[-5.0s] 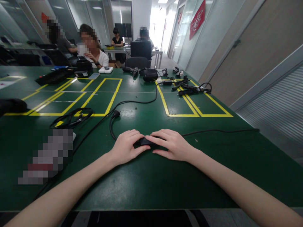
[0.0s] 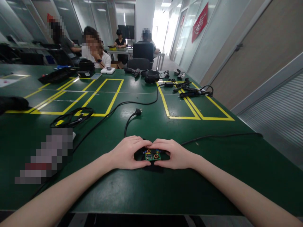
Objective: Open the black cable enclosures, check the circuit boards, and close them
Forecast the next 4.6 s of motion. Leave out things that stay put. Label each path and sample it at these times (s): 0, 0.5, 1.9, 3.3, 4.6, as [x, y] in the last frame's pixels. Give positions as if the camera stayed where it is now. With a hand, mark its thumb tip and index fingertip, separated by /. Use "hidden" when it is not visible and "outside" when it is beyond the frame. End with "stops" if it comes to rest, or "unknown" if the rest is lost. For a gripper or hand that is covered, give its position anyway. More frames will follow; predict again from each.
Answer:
black power cable with inline circuit board: [152, 155] [155, 148] [150, 145] [152, 147] [151, 152]
black plastic enclosure lid: [151, 148] [150, 138] [150, 134] stops
black plastic enclosure base: [154, 166] [153, 165] [151, 163] [152, 156] [151, 155]
left hand: [150, 163]/[152, 147] [147, 160]/[151, 140] [142, 144]/[145, 142] [143, 146]/[145, 146] [142, 150]/[142, 151]
right hand: [155, 165]/[147, 151] [158, 151]/[158, 146] [154, 158]/[154, 143] [159, 146]/[155, 144] [157, 150]/[154, 150]

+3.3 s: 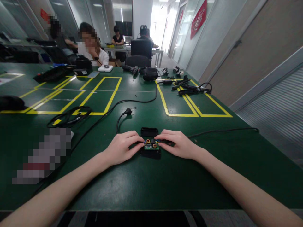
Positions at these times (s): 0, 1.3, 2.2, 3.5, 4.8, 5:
left hand: [143, 144]/[144, 144] [141, 148]/[141, 149] [145, 154]/[143, 148] [144, 151]/[141, 150] [144, 152]/[147, 140] [145, 152]/[147, 141]
right hand: [159, 144]/[154, 142] [156, 148]/[153, 148] [156, 147]/[154, 146] [161, 150]/[164, 151] [156, 141]/[158, 134] [156, 140]/[158, 135]

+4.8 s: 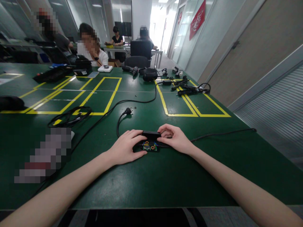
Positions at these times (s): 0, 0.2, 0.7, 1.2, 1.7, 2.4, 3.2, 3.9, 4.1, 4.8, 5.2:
black plastic enclosure lid: [151, 136] [151, 135] [151, 136] [151, 136] [151, 140] [151, 142] [150, 142] [150, 141] [150, 141] [150, 140] [152, 139]
left hand: [144, 151]/[147, 139] [145, 152]/[147, 140] [144, 151]/[146, 142] [144, 151]/[146, 143] [143, 151]/[143, 146] [145, 149]/[145, 145] [148, 147]/[149, 141] [147, 146]/[148, 137] [147, 147]/[147, 138] [148, 143]/[149, 137] [148, 145]/[149, 136]
right hand: [156, 140]/[158, 134] [156, 140]/[158, 135] [156, 140]/[158, 136] [157, 141]/[158, 136] [158, 140]/[158, 140] [157, 151]/[155, 145] [153, 148]/[150, 143] [153, 147]/[152, 141] [153, 146]/[152, 141] [158, 144]/[152, 140] [158, 145]/[147, 133]

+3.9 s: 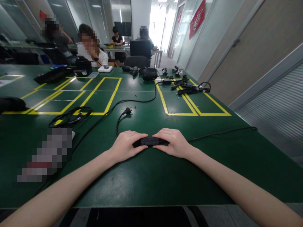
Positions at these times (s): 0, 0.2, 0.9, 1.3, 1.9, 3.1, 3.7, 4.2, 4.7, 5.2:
black power cable with inline circuit board: [150, 141] [150, 141] [150, 141] [152, 140] [147, 141] hidden [203, 111] stops
black plastic enclosure lid: [150, 140] [150, 141] [150, 139] [152, 138] [147, 139] hidden [203, 110] stops
black plastic enclosure base: [150, 144] [150, 145] [150, 145] [152, 144] [147, 144] hidden [202, 114] stops
right hand: [153, 146]/[152, 141] [153, 146]/[152, 140] [158, 143]/[152, 139] [158, 145]/[147, 132] [153, 145]/[147, 138] unknown

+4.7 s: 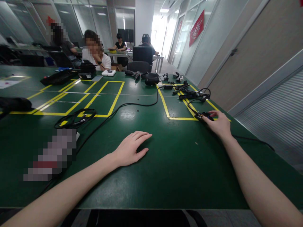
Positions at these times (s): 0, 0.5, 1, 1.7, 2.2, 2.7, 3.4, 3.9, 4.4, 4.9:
black power cable with inline circuit board: [205, 117] [204, 117] [196, 118] [185, 121] [155, 159] [155, 150] [155, 146] [154, 145] [155, 144] [153, 140]
black plastic enclosure lid: [206, 115] [205, 115] [197, 116] [185, 117] [154, 145] [150, 138] [153, 133] [156, 131] stops
black plastic enclosure base: [204, 120] [203, 120] [195, 122] [184, 124] [155, 165] [155, 163] [157, 162] [154, 157] [155, 153] [156, 151]
left hand: [146, 148]/[153, 137] [147, 149]/[153, 140] [147, 149]/[152, 142] [148, 150]/[152, 145] [154, 168]/[155, 151] [152, 165]/[156, 137] [151, 164]/[155, 138] [149, 151]/[153, 140] [144, 145]/[149, 142] [141, 139]/[145, 140]

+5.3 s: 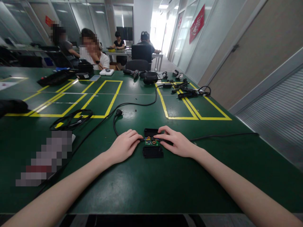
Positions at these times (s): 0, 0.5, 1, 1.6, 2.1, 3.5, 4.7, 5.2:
left hand: [139, 141]/[142, 141] [138, 140]/[143, 140] [140, 143]/[143, 137] [144, 147]/[144, 132] [140, 142]/[142, 139] [141, 145]/[145, 143] [140, 145]/[143, 148] [140, 144]/[142, 146]
right hand: [162, 142]/[154, 138] [161, 142]/[154, 138] [160, 140]/[155, 133] [160, 139]/[156, 134] [162, 142]/[162, 142] [160, 151]/[163, 147] [159, 151]/[164, 148] [158, 150]/[161, 147]

